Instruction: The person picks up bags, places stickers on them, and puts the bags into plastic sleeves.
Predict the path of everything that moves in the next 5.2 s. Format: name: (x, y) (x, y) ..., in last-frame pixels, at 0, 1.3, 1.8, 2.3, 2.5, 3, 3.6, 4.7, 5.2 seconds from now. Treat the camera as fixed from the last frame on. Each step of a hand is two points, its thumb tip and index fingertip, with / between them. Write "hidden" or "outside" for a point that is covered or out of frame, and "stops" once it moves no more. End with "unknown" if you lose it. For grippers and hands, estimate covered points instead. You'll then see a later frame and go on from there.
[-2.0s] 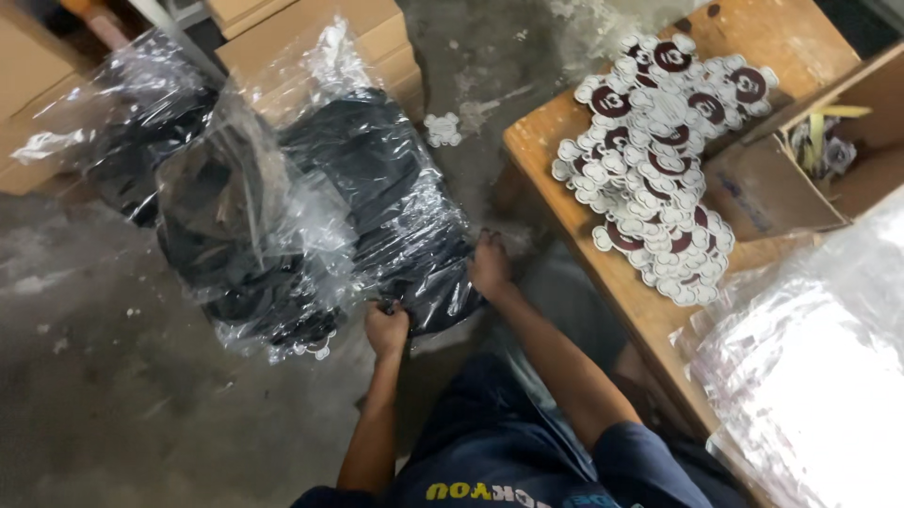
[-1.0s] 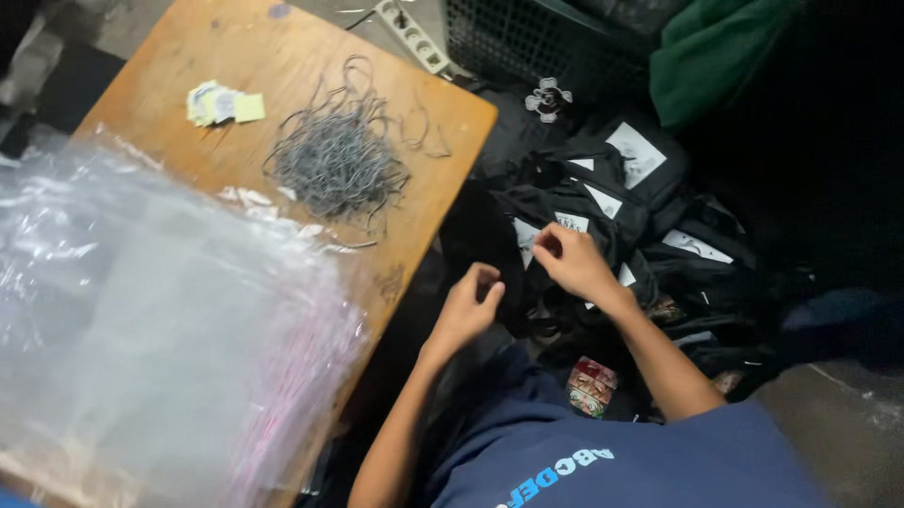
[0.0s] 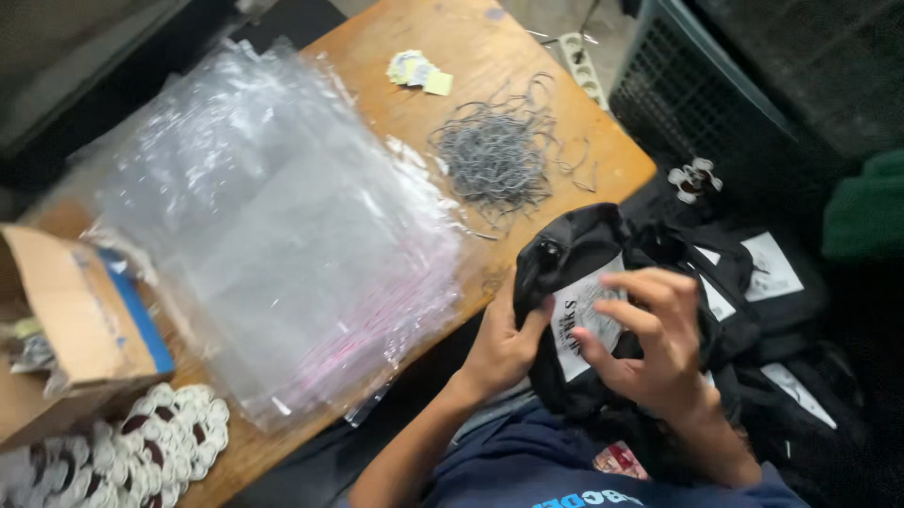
black pouch with white SHANKS label: (593, 313) (287, 246) (286, 268) (298, 268) stops
thin gray string: hidden hidden hidden hidden (424, 132) (440, 87) (382, 123) hidden hidden
left hand: (552, 298)/(559, 278) (124, 233)/(164, 260) (178, 258)/(143, 243) (309, 232)/(299, 213) (322, 228)/(314, 211) (321, 231)/(315, 216) (280, 260)/(278, 247) outside outside
right hand: (569, 330)/(593, 302) (340, 237)/(359, 243) (382, 189)/(396, 181) (425, 131)/(420, 128) (422, 140)/(415, 132) (443, 66)/(444, 67) (411, 94)/(404, 90) outside/(21, 499) (38, 501)/(65, 484)

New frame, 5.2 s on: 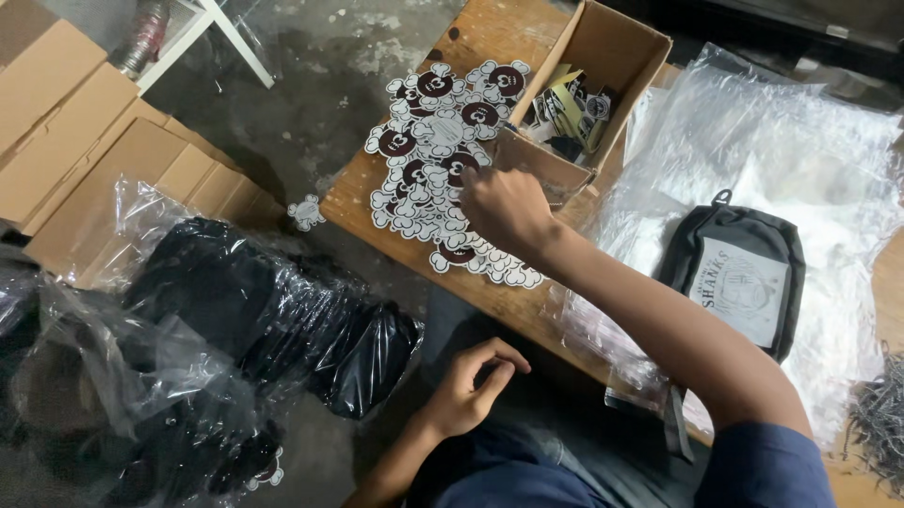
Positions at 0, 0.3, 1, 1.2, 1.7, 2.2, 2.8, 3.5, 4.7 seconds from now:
thin gray string: hidden hidden hidden hidden (854, 279) (833, 283) (810, 282) (779, 317) (781, 305)
maroon skull-and-crossbones tag: (460, 171) (482, 192) (829, 261) (848, 240) (828, 255) (812, 275) (777, 276) (761, 291) (766, 284)
left hand: (512, 364)/(527, 370) (508, 352)/(522, 361) (821, 261)/(814, 273) (851, 240)/(835, 249) (835, 258)/(848, 253) (825, 280)/(834, 270) (788, 274)/(809, 276) (747, 289)/(764, 282) (771, 280)/(783, 275)
right hand: (468, 184)/(474, 192) (505, 202)/(500, 196) (824, 317)/(827, 296) outside (866, 279)/(877, 269) (834, 287)/(846, 287) (830, 293)/(817, 278) (823, 305)/(820, 298) (782, 328)/(771, 306)

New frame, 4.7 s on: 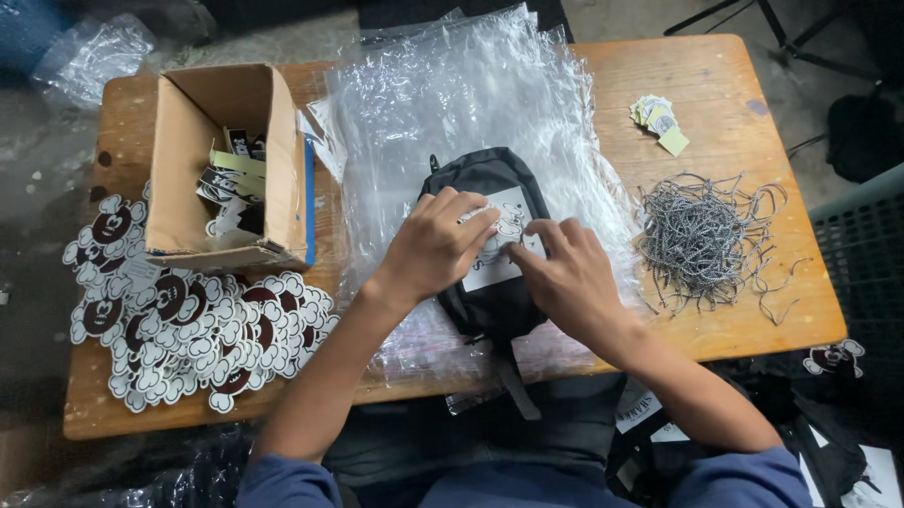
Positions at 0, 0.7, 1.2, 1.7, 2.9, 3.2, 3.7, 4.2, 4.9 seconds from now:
black pouch with white SHANKS label: (489, 243) (489, 243) (487, 199) (484, 199) stops
thin gray string: (516, 240) (538, 231) (533, 184) (577, 224) (500, 266) (505, 248) (502, 233) (492, 228) (498, 239)
maroon skull-and-crossbones tag: (499, 226) (503, 220) (499, 176) hidden (530, 288) (525, 278) stops
left hand: (490, 227)/(496, 216) (459, 221)/(451, 178) (437, 197)/(416, 158) (475, 301)/(505, 283) (480, 247)/(477, 267) (493, 225)/(487, 243) (492, 235)/(498, 226) (494, 233)/(487, 220) (486, 236)/(500, 226)
right hand: (529, 257)/(509, 245) (550, 237)/(541, 236) (543, 187)/(538, 184) (576, 217)/(560, 211) (517, 255)/(520, 249) (509, 250)/(503, 243) (500, 229)/(497, 218) (498, 232)/(493, 222) (501, 237)/(500, 231)

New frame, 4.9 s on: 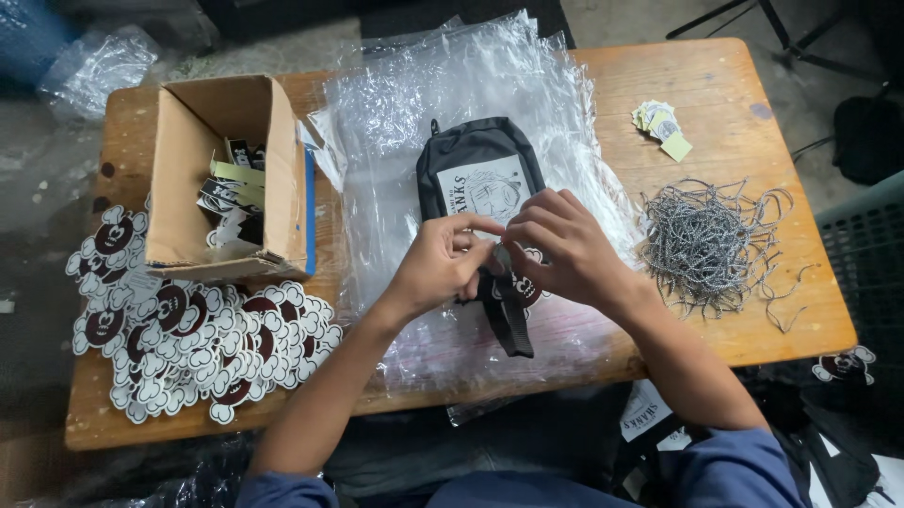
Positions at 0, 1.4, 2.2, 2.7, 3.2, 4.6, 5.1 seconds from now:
thin gray string: (501, 247) (508, 247) (501, 253) (505, 254) (502, 247) (505, 256) (492, 268)
maroon skull-and-crossbones tag: (524, 285) (524, 285) (524, 285) (524, 285) (524, 285) (534, 280) (504, 232)
left hand: (489, 243)/(503, 234) (501, 236)/(510, 241) (498, 242)/(500, 246) (506, 241)/(504, 245) (499, 234)/(505, 246) (491, 243)/(489, 251) (448, 210)/(415, 196)
right hand: (504, 244)/(503, 239) (512, 231)/(509, 238) (508, 249)/(505, 251) (511, 243)/(511, 246) (510, 245)/(506, 240) (534, 266)/(520, 255) (519, 232)/(546, 169)

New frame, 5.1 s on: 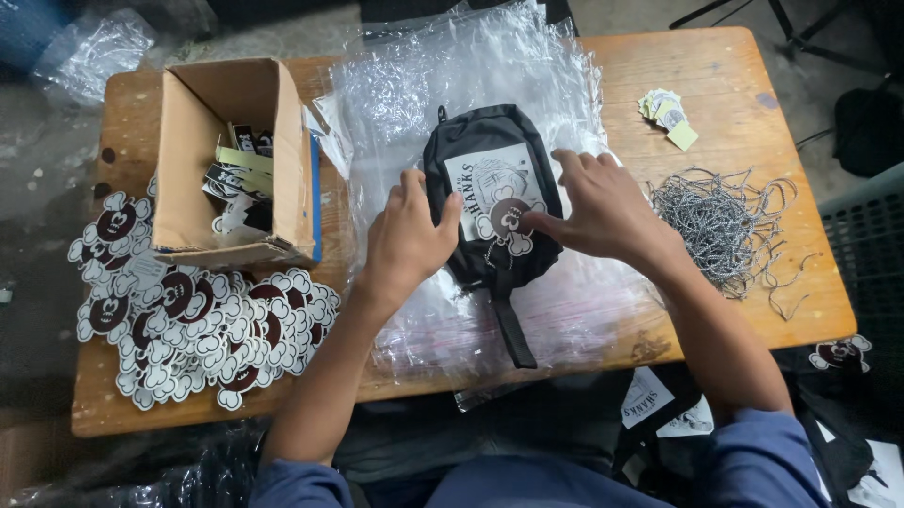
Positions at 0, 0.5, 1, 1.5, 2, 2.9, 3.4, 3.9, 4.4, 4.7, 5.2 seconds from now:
black pouch with white SHANKS label: (492, 196) (508, 186) (572, 236) (623, 294) (625, 383) (535, 238) (518, 152) (517, 154) (529, 165) (527, 173) (525, 180)
thin gray string: (497, 255) (523, 262) (577, 314) (653, 349) (704, 445) (581, 283) (519, 201) hidden hidden hidden hidden
maroon skull-and-crossbones tag: (510, 219) (522, 210) (576, 259) (624, 300) (646, 394) (531, 238) (516, 153) (514, 162) (522, 171) (525, 182) (525, 195)
clear plastic sleeve: hidden hidden hidden (474, 203) (481, 201) (490, 212) (483, 205) stops
left hand: (454, 196)/(421, 182) (501, 191)/(454, 179) (551, 242)/(509, 256) (486, 325)/(481, 296) (493, 262)/(488, 271) (530, 271)/(529, 275) (505, 308)/(504, 301) (435, 315)/(417, 283) (433, 327)/(420, 326) (442, 339)/(417, 331) (475, 299)/(468, 267)
right hand: (525, 219)/(552, 156) (562, 198)/(600, 156) (595, 304)/(624, 252) (665, 333)/(674, 312) (718, 416)/(699, 378) (571, 276)/(574, 265) (543, 194)/(540, 178) (539, 246)/(585, 230) (546, 265)/(588, 233) (536, 304)/(582, 265) (574, 312)/(590, 277)

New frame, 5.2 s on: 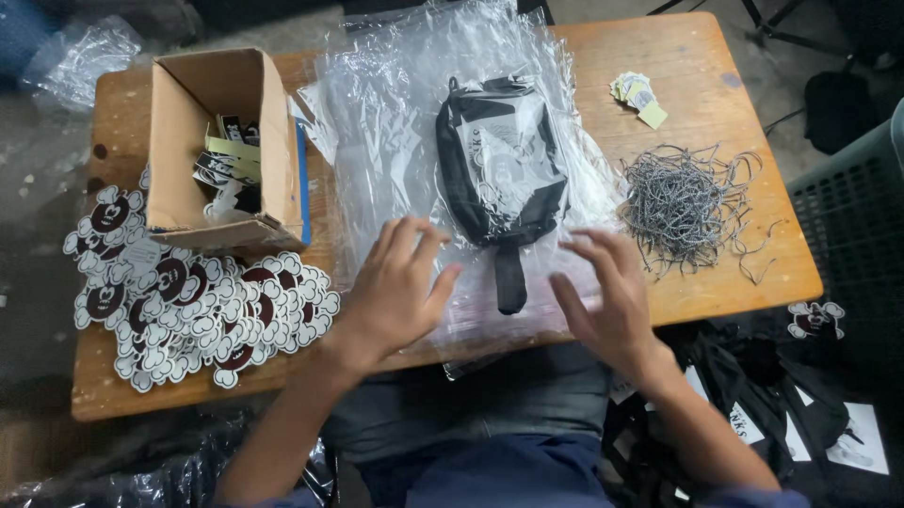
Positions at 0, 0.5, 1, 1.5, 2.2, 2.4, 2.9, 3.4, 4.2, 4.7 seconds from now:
clear plastic sleeve: (459, 183) (459, 183) (459, 183) (459, 183) (464, 185) (467, 186) (468, 179) (469, 180) (467, 184) (465, 157)
small round-logo sticker with yellow backing: (653, 114) (653, 114) (651, 107) (668, 146) (552, 327) (533, 321) (555, 202) (559, 198) (559, 198) hidden
left hand: (454, 269)/(446, 240) (485, 235)/(477, 198) (541, 211)/(539, 187) (532, 318)/(533, 257) (483, 308)/(485, 289) (490, 280)/(489, 273) (516, 263)/(513, 265) (500, 311)/(488, 275) (404, 316)/(409, 313) (383, 235)/(382, 236)
right hand: (549, 279)/(561, 243) (534, 194)/(522, 168) (650, 122)/(659, 121) (680, 142)/(677, 126) (579, 374)/(568, 320) (557, 374)/(545, 316) (478, 201)/(509, 151) (473, 276)/(507, 203) (598, 293)/(592, 282) (604, 202)/(594, 204)

